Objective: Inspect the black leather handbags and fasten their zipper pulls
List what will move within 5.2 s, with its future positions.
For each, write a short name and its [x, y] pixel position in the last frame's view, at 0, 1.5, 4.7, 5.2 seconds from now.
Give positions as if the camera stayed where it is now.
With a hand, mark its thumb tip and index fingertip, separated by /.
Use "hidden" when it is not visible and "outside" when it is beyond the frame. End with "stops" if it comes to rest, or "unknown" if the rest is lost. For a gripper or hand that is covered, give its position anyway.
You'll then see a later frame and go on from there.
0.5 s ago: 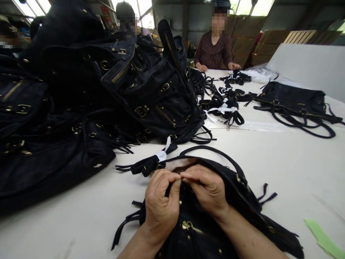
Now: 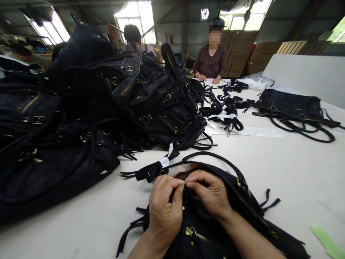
black leather handbag with gold zippers: [218, 219] [221, 223] hidden [220, 233]
bundled black strap with white wrap: [156, 168] [156, 168] hidden [237, 229]

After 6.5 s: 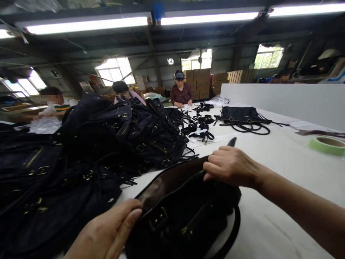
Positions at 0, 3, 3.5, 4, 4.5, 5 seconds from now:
black leather handbag with gold zippers: [183, 212] [169, 231] [182, 202] [191, 183] [208, 175] [219, 180]
right hand: [203, 176]/[213, 172] [174, 184]/[175, 186] [206, 157]/[207, 165] [186, 148]/[184, 153] [203, 136]/[194, 139] [210, 141]/[210, 150]

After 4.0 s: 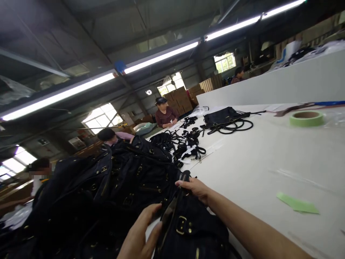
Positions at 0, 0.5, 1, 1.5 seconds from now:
black leather handbag with gold zippers: [191, 230] [203, 213] [209, 226] [204, 233]
left hand: [163, 223]/[161, 208] [192, 177]/[190, 179] [198, 187]/[193, 188] [198, 197]/[194, 191]
right hand: [176, 182]/[176, 187] [186, 164]/[179, 170] [187, 174]/[191, 184] [189, 165]/[181, 171]

